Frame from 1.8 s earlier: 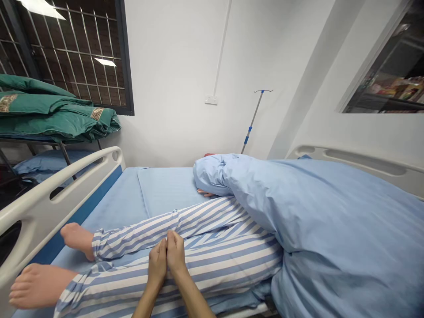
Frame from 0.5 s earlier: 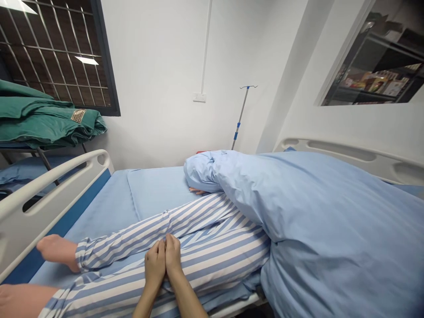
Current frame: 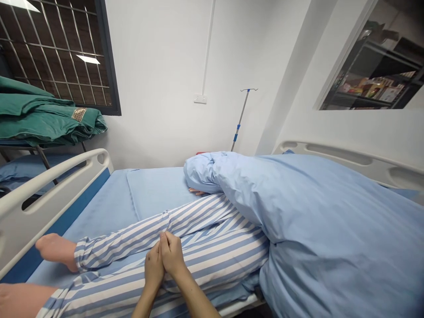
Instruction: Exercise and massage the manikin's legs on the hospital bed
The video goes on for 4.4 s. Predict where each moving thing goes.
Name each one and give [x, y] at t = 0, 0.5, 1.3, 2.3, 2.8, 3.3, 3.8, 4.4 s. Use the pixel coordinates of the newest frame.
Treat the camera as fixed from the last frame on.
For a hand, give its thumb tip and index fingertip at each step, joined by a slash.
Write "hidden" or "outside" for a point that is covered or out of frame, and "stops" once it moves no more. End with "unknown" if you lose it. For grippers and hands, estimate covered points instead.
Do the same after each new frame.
left hand: [163, 243]/[167, 251] [165, 238]/[168, 247] [171, 235]/[176, 242] [185, 231]/[184, 244] [182, 241]/[184, 253] [185, 240]/[187, 252] [192, 234]/[193, 247] [189, 239]/[192, 251]
right hand: [164, 235]/[164, 250] [168, 239]/[163, 251] [173, 230]/[171, 244] [185, 233]/[182, 242] [184, 231]/[184, 243] [187, 238]/[187, 250] [195, 234]/[193, 246] [190, 232]/[193, 245]

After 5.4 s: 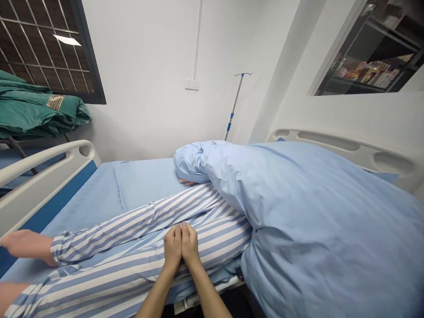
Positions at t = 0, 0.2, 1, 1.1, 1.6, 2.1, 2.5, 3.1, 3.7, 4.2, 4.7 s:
left hand: [181, 224]/[183, 235] [179, 223]/[184, 233] [194, 211]/[196, 226] [190, 212]/[193, 226] [189, 218]/[193, 229] [192, 218]/[195, 228] [198, 210]/[199, 224] [198, 218]/[202, 231] [215, 208]/[214, 222] [206, 214]/[211, 224] [208, 214]/[212, 225]
right hand: [183, 222]/[182, 233] [182, 220]/[181, 232] [196, 216]/[189, 224] [195, 216]/[190, 227] [191, 214]/[191, 225] [195, 217]/[192, 228] [203, 214]/[200, 224] [200, 209]/[203, 222] [212, 213]/[209, 221] stops

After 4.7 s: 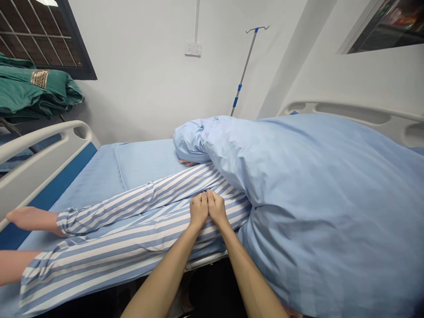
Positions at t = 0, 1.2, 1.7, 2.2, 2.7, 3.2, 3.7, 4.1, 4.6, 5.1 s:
left hand: [205, 193]/[209, 204] [212, 192]/[216, 203] [219, 180]/[219, 190] [216, 190]/[220, 199] [220, 189]/[222, 199] [119, 201]/[114, 215] [73, 234]/[68, 249] [74, 237]/[77, 245] [70, 238]/[79, 240] [51, 235]/[66, 231]
right hand: [209, 193]/[208, 203] [216, 190]/[215, 199] [223, 187]/[216, 194] [218, 182]/[221, 193] [223, 185]/[221, 195] [222, 188]/[222, 196] [218, 190]/[220, 198] [215, 191]/[218, 197] [92, 214]/[102, 226] [55, 238]/[54, 249]

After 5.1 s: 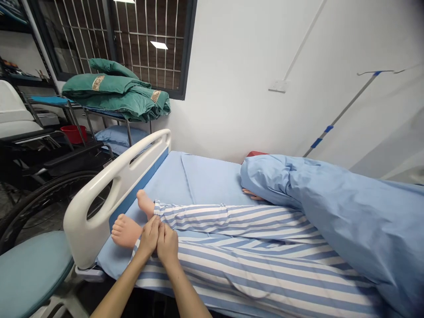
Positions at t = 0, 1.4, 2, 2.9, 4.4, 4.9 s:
left hand: [157, 220]/[161, 219] [168, 226]/[169, 233] [171, 228]/[169, 239] [168, 232]/[168, 236] [180, 232]/[181, 235] [185, 231]/[185, 234]
right hand: [163, 225]/[156, 233] [173, 226]/[166, 236] [178, 225]/[171, 237] [174, 230]/[167, 239] [185, 230]/[179, 242] [191, 229]/[185, 241]

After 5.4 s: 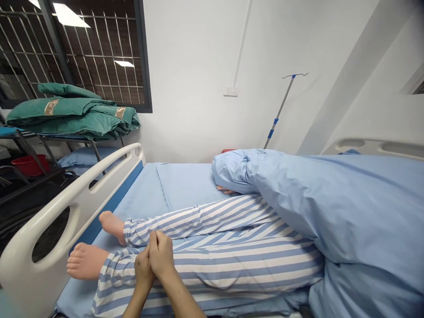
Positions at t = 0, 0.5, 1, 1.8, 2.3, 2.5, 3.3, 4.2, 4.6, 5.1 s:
left hand: [154, 248]/[158, 252] [155, 239]/[156, 248] [159, 241]/[163, 249] [161, 241]/[162, 252] [167, 238]/[168, 247] [166, 240]/[170, 248] [172, 229]/[171, 242] unknown
right hand: [155, 233]/[153, 249] [159, 238]/[155, 251] [162, 237]/[160, 249] [165, 239]/[160, 251] [170, 237]/[167, 249] [169, 236]/[169, 248] [175, 237]/[170, 250] [174, 237]/[171, 251] [178, 237]/[175, 252] [183, 235]/[182, 249]

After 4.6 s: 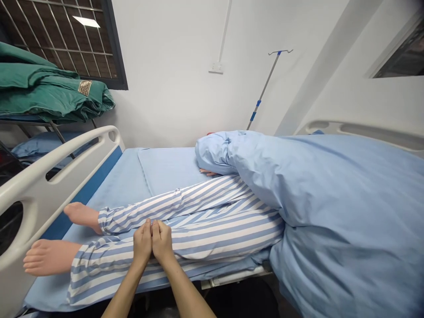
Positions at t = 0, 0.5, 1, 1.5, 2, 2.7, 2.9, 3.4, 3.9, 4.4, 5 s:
left hand: [150, 220]/[150, 234] [154, 220]/[157, 231] [155, 222]/[157, 231] [159, 216]/[158, 229] [164, 219]/[164, 229] [166, 220]/[169, 229] [171, 216]/[170, 227] [171, 219]/[171, 231] [175, 221]/[173, 233] [182, 215]/[180, 228] [182, 220]/[182, 231]
right hand: [155, 221]/[152, 235] [161, 219]/[159, 231] [159, 221]/[156, 233] [165, 218]/[162, 231] [168, 218]/[165, 229] [170, 220]/[168, 231] [174, 217]/[170, 228] [176, 216]/[174, 227] [181, 217]/[179, 229] [186, 214]/[182, 226] [184, 216]/[183, 227]

